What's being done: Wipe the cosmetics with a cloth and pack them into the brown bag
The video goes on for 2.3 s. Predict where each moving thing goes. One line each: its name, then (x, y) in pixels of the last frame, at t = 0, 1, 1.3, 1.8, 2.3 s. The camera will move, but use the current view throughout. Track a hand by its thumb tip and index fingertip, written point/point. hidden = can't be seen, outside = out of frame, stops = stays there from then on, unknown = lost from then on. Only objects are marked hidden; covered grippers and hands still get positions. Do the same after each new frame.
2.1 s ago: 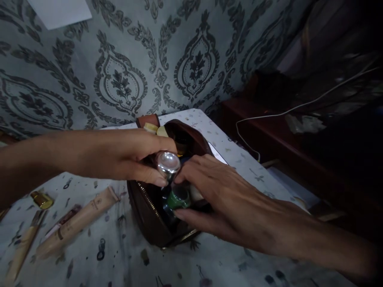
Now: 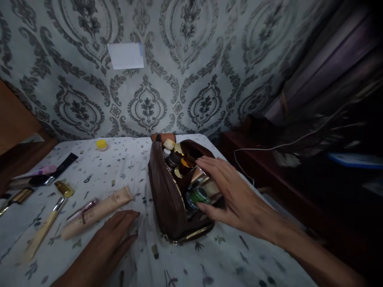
left hand: (133, 233)/(142, 216) (186, 183)/(185, 176) (187, 182)/(192, 169) (180, 143)/(183, 136) (174, 143)/(173, 140)
right hand: (198, 200)/(195, 163) (196, 204)/(196, 159) (202, 213)/(202, 158) (248, 207)/(236, 184) outside

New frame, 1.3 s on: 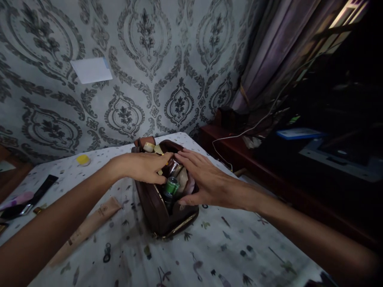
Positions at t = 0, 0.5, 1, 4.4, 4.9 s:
left hand: (163, 179)/(168, 167) (150, 145)/(155, 138) (151, 146)/(151, 143) (146, 172)/(152, 168) unknown
right hand: (179, 204)/(174, 155) (204, 187)/(194, 171) (199, 273)/(185, 279) unknown

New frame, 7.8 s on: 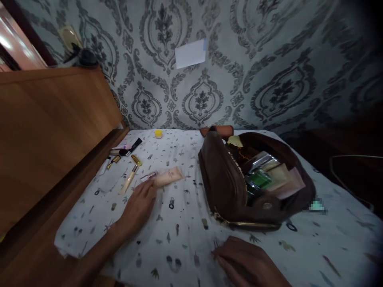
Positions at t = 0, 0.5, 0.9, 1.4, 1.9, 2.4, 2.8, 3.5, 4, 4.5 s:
foundation bottle with black cap: (119, 151) (119, 151) (119, 151) (119, 151) (119, 151) (123, 153) (122, 155) (149, 185) (150, 192) (153, 197)
left hand: (152, 196)/(159, 185) (142, 177)/(144, 176) (146, 179)/(146, 179) (147, 177)/(146, 179) (135, 170)/(138, 171) (122, 155)/(126, 150) (127, 153)/(125, 150) (142, 174)/(144, 172) (141, 180)/(144, 173) (138, 179)/(142, 176)

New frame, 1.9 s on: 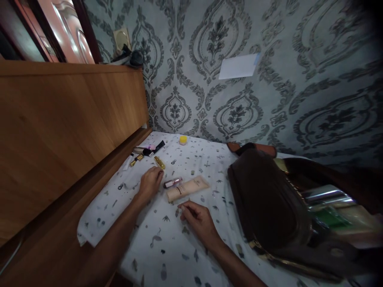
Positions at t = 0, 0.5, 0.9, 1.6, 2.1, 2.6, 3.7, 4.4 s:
foundation bottle with black cap: (142, 151) (148, 152) (147, 154) (184, 193) (187, 202) (190, 207) (193, 207) (193, 206)
white cloth: (133, 178) (133, 178) (133, 178) (133, 178) (133, 178) (133, 178) (133, 178) (144, 179)
left hand: (161, 173)/(163, 174) (146, 154)/(150, 149) (151, 153)/(150, 150) (180, 180)/(176, 178) (179, 187)/(177, 179) (175, 184)/(175, 181) (170, 184)/(170, 174) (147, 170)/(146, 172)
right hand: (180, 206)/(178, 214) (181, 206)/(180, 216) (181, 206)/(179, 215) (185, 199)/(180, 190) (190, 210)/(189, 207) (193, 212)/(191, 209) (198, 209)/(194, 210) (200, 210)/(196, 209)

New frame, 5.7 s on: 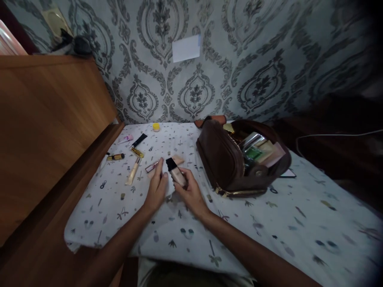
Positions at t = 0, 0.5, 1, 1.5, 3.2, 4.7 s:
foundation bottle with black cap: (176, 172) (179, 169) (170, 179) (173, 176) (179, 177) (184, 172)
white cloth: (168, 182) (174, 169) (161, 188) (167, 188) hidden (173, 186)
left hand: (166, 171)/(164, 158) (174, 182)/(175, 164) (161, 165)/(164, 165) (169, 169)/(172, 169) unknown
right hand: (173, 182)/(176, 170) (176, 181)/(179, 166) (176, 176)/(169, 183) (176, 178)/(172, 182) (179, 177)/(183, 161) (179, 172)/(182, 168)

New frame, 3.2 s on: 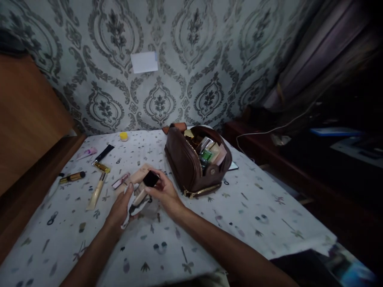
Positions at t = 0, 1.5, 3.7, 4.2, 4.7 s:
foundation bottle with black cap: (145, 188) (150, 183) (190, 133) (192, 135) (194, 134)
white cloth: hidden (141, 199) hidden hidden (186, 143)
right hand: (145, 189)/(149, 170) (145, 183)/(149, 178) (190, 139)/(186, 134) stops

